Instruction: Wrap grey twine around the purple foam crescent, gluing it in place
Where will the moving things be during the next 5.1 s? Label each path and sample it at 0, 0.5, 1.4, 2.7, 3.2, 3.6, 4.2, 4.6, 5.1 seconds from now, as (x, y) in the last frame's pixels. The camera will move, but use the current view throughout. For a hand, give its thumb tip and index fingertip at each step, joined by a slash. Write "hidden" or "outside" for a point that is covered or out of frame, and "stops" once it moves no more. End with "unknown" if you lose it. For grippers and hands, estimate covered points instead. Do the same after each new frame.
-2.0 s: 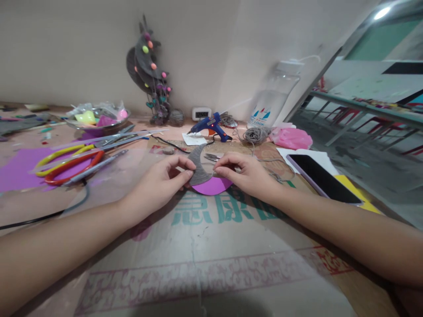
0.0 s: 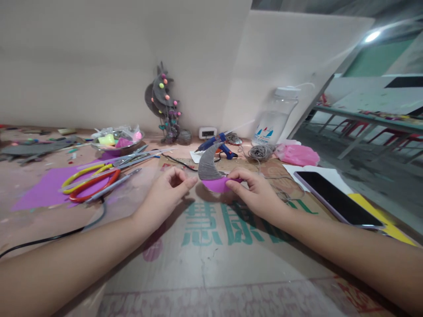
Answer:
purple foam crescent partly wrapped in twine: (210, 177) (206, 189) (206, 194) (207, 194) (198, 179) (214, 184) (215, 181) (212, 185) (215, 181)
grey twine strand: (281, 190) (281, 190) (281, 190) (281, 190) (281, 190) (281, 190) (281, 190) (281, 190) (202, 192)
left hand: (197, 176)/(187, 184) (200, 181)/(192, 177) (200, 183)/(195, 179) (200, 182)/(194, 179) (189, 170)/(187, 170) (196, 181)/(197, 179) (207, 195)/(209, 201) (208, 195)/(209, 198) (198, 178)/(202, 190)
right hand: (227, 181)/(228, 186) (223, 191)/(224, 198) (226, 197)/(213, 179) (226, 188)/(224, 176) (218, 192)/(219, 201) (223, 182)/(222, 198) (224, 181)/(225, 202) (221, 186)/(224, 206) (222, 182)/(223, 198)

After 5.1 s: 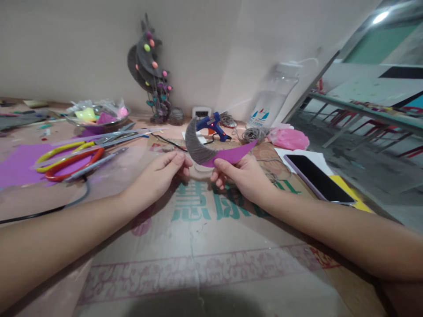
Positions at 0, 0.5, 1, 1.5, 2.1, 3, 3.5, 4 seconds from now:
purple foam crescent partly wrapped in twine: (207, 158) (191, 174) (197, 176) (199, 176) (195, 170) stops
small pink thread snips: (217, 156) (217, 156) (217, 156) (217, 156) (217, 155) (254, 116) (226, 151) (213, 168)
grey twine strand: (193, 169) (199, 175) (204, 191) (209, 196) (200, 199) stops
left hand: (189, 155)/(193, 168) (195, 158)/(188, 178) (200, 168)/(199, 174) (199, 165)/(199, 169) (194, 157)/(189, 172) (195, 159)/(189, 173) (194, 156)/(187, 171) (196, 158)/(191, 170)
right hand: (214, 160)/(214, 176) (215, 178)/(204, 179) (207, 172)/(205, 176) (209, 167)/(210, 174) (222, 156)/(215, 150) (249, 117)/(244, 117) (224, 158)/(218, 149) (215, 171)/(207, 163)

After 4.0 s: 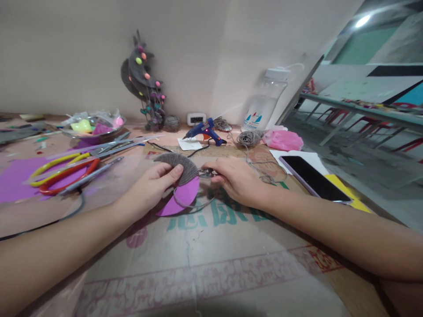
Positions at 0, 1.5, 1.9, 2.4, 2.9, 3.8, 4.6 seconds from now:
small pink thread snips: (208, 173) (210, 167) (207, 178) (203, 177) (211, 156) stops
grey twine strand: (197, 207) (197, 207) (197, 207) (197, 207) (197, 207) (197, 207) (203, 176)
left hand: (190, 165)/(186, 178) (188, 164)/(183, 176) (182, 160)/(174, 175) (184, 162)/(176, 176) (188, 166)/(188, 169) (189, 167)/(189, 171) (186, 168)/(180, 177)
right hand: (210, 177)/(202, 169) (215, 172)/(205, 165) (212, 182)/(203, 171) (209, 180)/(202, 173) (219, 157)/(211, 140) (224, 148)/(221, 161) (206, 171)/(209, 181)

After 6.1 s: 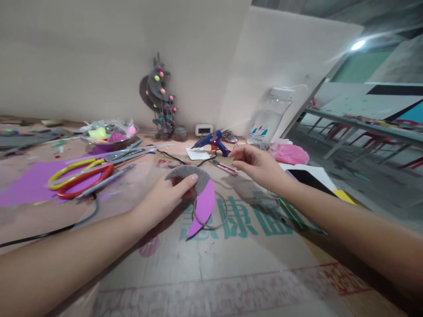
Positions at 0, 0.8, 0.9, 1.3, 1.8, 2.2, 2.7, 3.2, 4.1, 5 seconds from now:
blue hot glue gun: (213, 141) (212, 139) (215, 135) (234, 131) (241, 189) (238, 195) (236, 197) (237, 197) (238, 192) (241, 187)
right hand: (233, 163)/(229, 159) (211, 148)/(215, 147) (212, 145)/(214, 147) (226, 144)/(225, 143) (230, 199)/(233, 199) (225, 207)/(237, 201) (225, 209)/(236, 203) (226, 209)/(236, 204) (226, 200)/(231, 195) (229, 193)/(232, 190)

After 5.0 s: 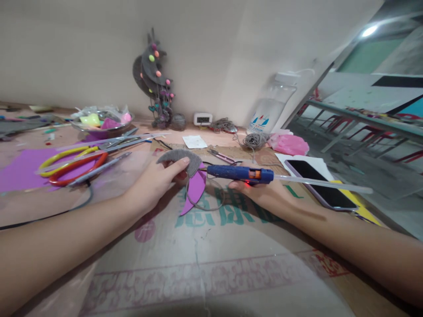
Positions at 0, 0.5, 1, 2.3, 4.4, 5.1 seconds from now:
purple foam crescent partly wrapped in twine: (197, 171) (197, 170) (196, 169) (197, 168) (178, 126) (201, 129)
blue hot glue gun: (239, 174) (240, 171) (240, 168) (240, 171) hidden (210, 129)
grey twine strand: (208, 210) (208, 210) (208, 210) (208, 210) (208, 210) (212, 149)
left hand: (191, 158)/(186, 168) (190, 159)/(186, 167) (192, 159)/(188, 167) (189, 158)/(186, 167) (179, 109)/(176, 116) (199, 114)/(194, 123)
right hand: (227, 181)/(231, 178) (228, 176)/(227, 172) (228, 174)/(227, 167) (229, 177)/(232, 175) unknown

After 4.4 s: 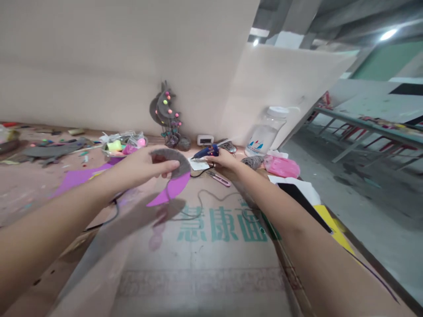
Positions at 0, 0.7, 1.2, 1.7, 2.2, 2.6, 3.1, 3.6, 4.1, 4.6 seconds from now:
purple foam crescent partly wrapped in twine: (181, 173) (199, 168) (200, 172) (204, 177) (193, 179) (193, 182) (195, 186) (195, 186) (197, 190) (198, 191)
grey twine strand: (204, 194) (208, 186) (198, 195) (209, 186) (202, 190) (202, 191) (195, 199) (199, 193) (204, 189) (204, 188)
left hand: (182, 163)/(180, 165) (197, 160)/(194, 163) (196, 165)/(194, 171) (202, 169)/(198, 173) (191, 170)/(186, 177) (191, 175)/(188, 182) (192, 178)/(190, 186) (193, 177)/(189, 185) (195, 182)/(193, 188) (196, 183)/(191, 192)

